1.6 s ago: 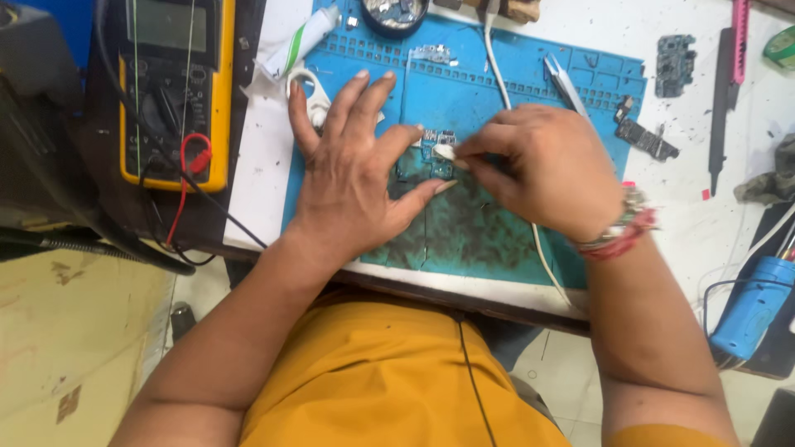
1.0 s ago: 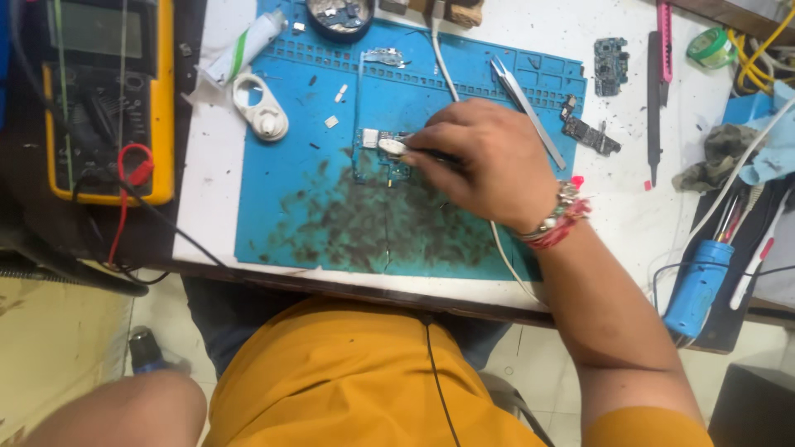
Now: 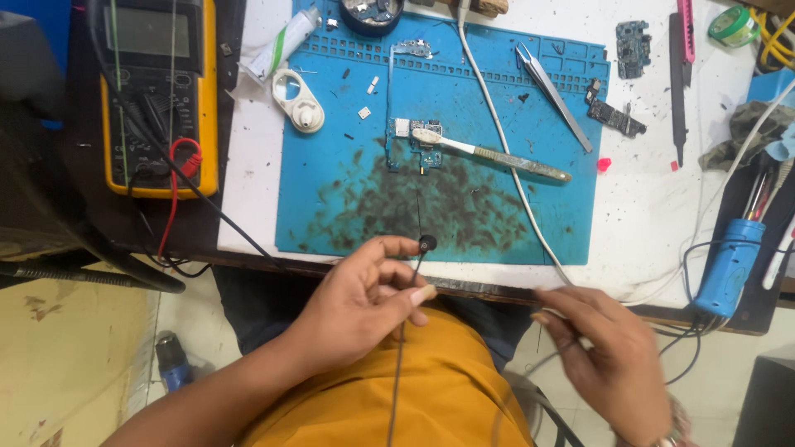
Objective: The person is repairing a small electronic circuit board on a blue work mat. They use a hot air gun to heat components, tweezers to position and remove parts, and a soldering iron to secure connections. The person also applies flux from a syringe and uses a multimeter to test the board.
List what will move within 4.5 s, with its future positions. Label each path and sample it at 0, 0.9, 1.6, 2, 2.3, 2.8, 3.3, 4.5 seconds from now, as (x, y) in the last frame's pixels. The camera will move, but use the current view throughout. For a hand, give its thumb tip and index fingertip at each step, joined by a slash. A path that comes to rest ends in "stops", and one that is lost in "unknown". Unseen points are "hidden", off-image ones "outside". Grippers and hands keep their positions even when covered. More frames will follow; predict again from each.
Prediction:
white toothbrush: (489, 155) (489, 155) (489, 155) (489, 155) (489, 155) (469, 141) (470, 150) (480, 125)
L-shaped blue circuit board: (415, 137) (415, 137) (415, 137) (415, 137) (415, 137) (421, 132) (429, 116) (429, 116)
black corded earphones: (426, 245) (448, 265) (436, 259) (429, 252) (407, 281) (398, 267) stops
left hand: (419, 295)/(418, 253) (426, 264)/(429, 237) (420, 267)/(440, 234) (407, 261)/(431, 227) (412, 258)/(423, 223) (432, 179)/(402, 115) (435, 175)/(417, 116) (433, 171)/(415, 117)
right hand: (541, 318)/(543, 289) (455, 281)/(469, 262) (447, 273)/(461, 252) (440, 269)/(454, 250) (468, 285)/(465, 236) (453, 157)/(444, 134) (474, 166)/(457, 156) (477, 148)/(453, 134)

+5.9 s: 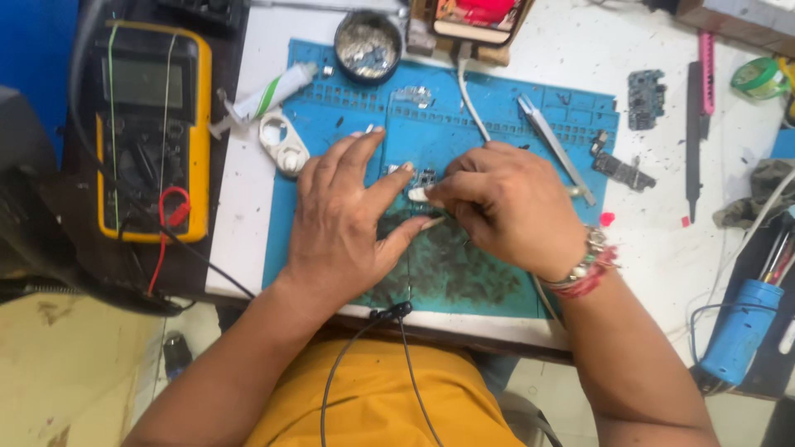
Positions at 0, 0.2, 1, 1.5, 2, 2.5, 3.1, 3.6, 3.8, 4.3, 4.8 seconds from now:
white toothbrush: (460, 195) (466, 194) (478, 197) (482, 200) (481, 216) (476, 204) (513, 194) (474, 212) (461, 210) (443, 208) (511, 182)
white folding magnifier: (284, 143) (282, 143) (258, 141) stops
right hand: (449, 207)/(439, 199) (456, 202)/(440, 194) (461, 205)/(453, 191) (459, 208)/(451, 194) (458, 229)/(449, 215) (455, 215)/(447, 199) (492, 198)/(488, 181) (465, 222)/(441, 209) (451, 224)/(430, 208) (435, 219)/(416, 207) (480, 184)/(480, 167)

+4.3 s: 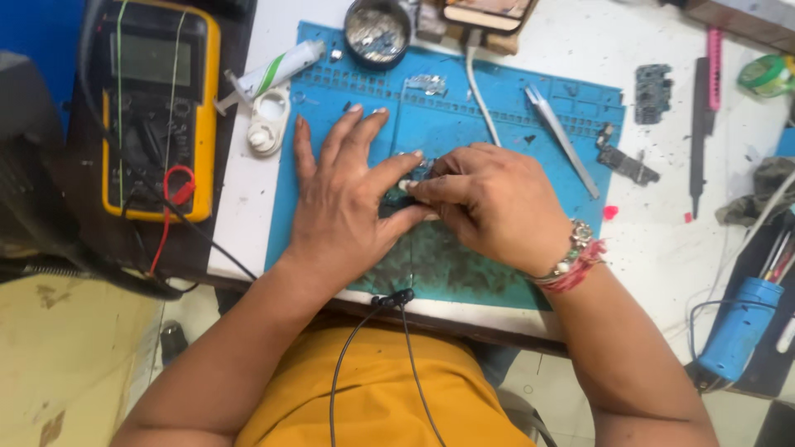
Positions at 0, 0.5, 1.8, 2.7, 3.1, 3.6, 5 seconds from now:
white toothbrush: (447, 194) (517, 175) (528, 201) (507, 195) (500, 183) (500, 225) (631, 194)
L-shaped blue circuit board: (416, 171) (427, 187) (412, 173) (406, 160) (405, 164) (407, 163) (398, 196)
left hand: (430, 217)/(417, 157) (420, 221)/(410, 163) (405, 198)/(425, 155) (407, 205)/(428, 152) (406, 206)/(429, 153) (409, 205)/(430, 151) (387, 214)/(373, 166)
right hand: (438, 205)/(420, 193) (484, 170)/(484, 153) (489, 200)/(484, 182) (477, 199)/(473, 184) (472, 182)/(465, 171) (478, 234)/(464, 222) (569, 132)/(571, 134)

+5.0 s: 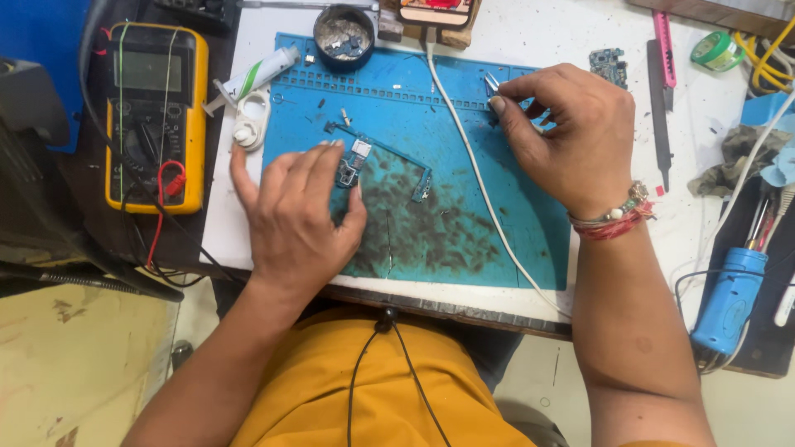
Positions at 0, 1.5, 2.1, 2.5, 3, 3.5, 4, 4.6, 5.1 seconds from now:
L-shaped blue circuit board: (355, 161) (367, 116) (368, 112) (368, 112) (368, 112) (368, 112) (368, 112) (368, 112) (362, 92)
black and yellow hot air gun: hidden (13, 138) (193, 179) (393, 180) (378, 210) (234, 245) (264, 212) (295, 83) (261, 77)
metal tweezers: (499, 92) (499, 92) (499, 92) (499, 92) (499, 92) (503, 104) (645, 46) (473, 148) (417, 180)
left hand: (356, 191)/(338, 145) (56, 199)/(51, 194) (212, 241)/(138, 212) (371, 316)/(359, 304) (352, 279)/(337, 216) (265, 222)/(223, 207) (310, 175)/(285, 202) outside/(318, 41) outside/(274, 44)
right hand: (506, 101)/(507, 102) (400, 206)/(403, 191) (378, 243)/(364, 235) (395, 195)/(377, 159) (383, 234)/(378, 209) (487, 94)/(507, 92) (674, 20)/(713, 12) (440, 151)/(429, 136) (389, 195)/(388, 165)

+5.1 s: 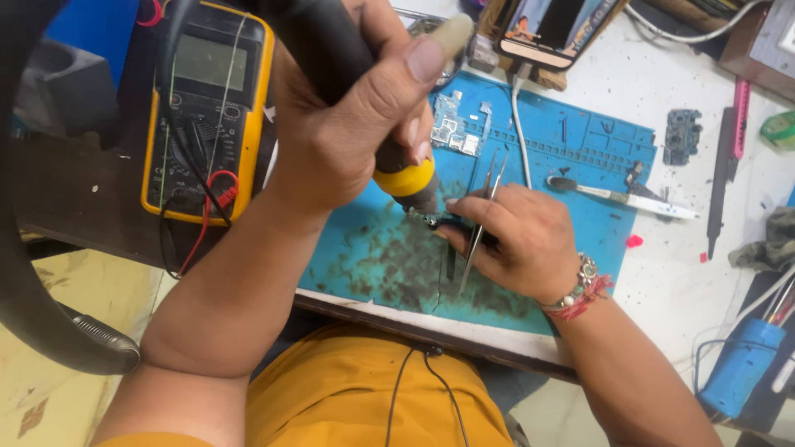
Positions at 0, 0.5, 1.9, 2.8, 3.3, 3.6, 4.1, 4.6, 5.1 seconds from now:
metal tweezers: (481, 226) (559, 209) (523, 237) stops
left hand: (440, 51)/(406, 97) (452, 66)/(415, 118) (434, 42)/(434, 95) (431, 41)/(424, 97) (431, 43)/(424, 99) (432, 44)/(427, 97) (433, 47)/(428, 100) (437, 57)/(432, 105) (423, 46)/(423, 92)
right hand: (445, 233)/(456, 207) (521, 184)/(506, 168) (477, 235)/(474, 220) stops

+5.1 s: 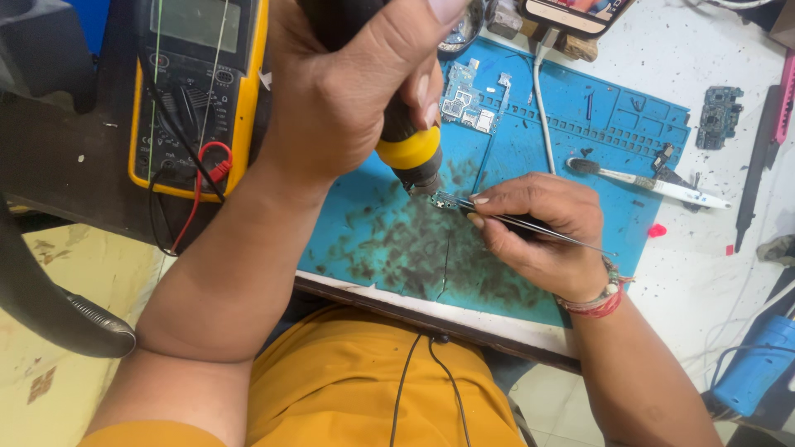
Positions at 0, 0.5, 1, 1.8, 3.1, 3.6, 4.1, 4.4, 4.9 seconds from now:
black and yellow hot air gun: (393, 109) (396, 112) (396, 111) (395, 112) (384, 103) (383, 100) (301, 146) (77, 221) outside
metal tweezers: (532, 226) (531, 227) (532, 227) (531, 227) (535, 223) (542, 209) (579, 182) stops
left hand: outside/(439, 57) (445, 9)/(447, 57) (441, 11)/(441, 65) (441, 11)/(436, 70) outside/(411, 62) outside/(386, 65) (207, 100)/(258, 128) outside/(69, 203) outside/(43, 121)
right hand: (482, 221)/(483, 206) (483, 222)/(483, 207) (482, 219)/(483, 207) (483, 221)/(482, 209) (485, 213)/(487, 200) (492, 197)/(499, 181) (531, 162)/(539, 150) (529, 163)/(537, 151) (526, 163)/(531, 151)

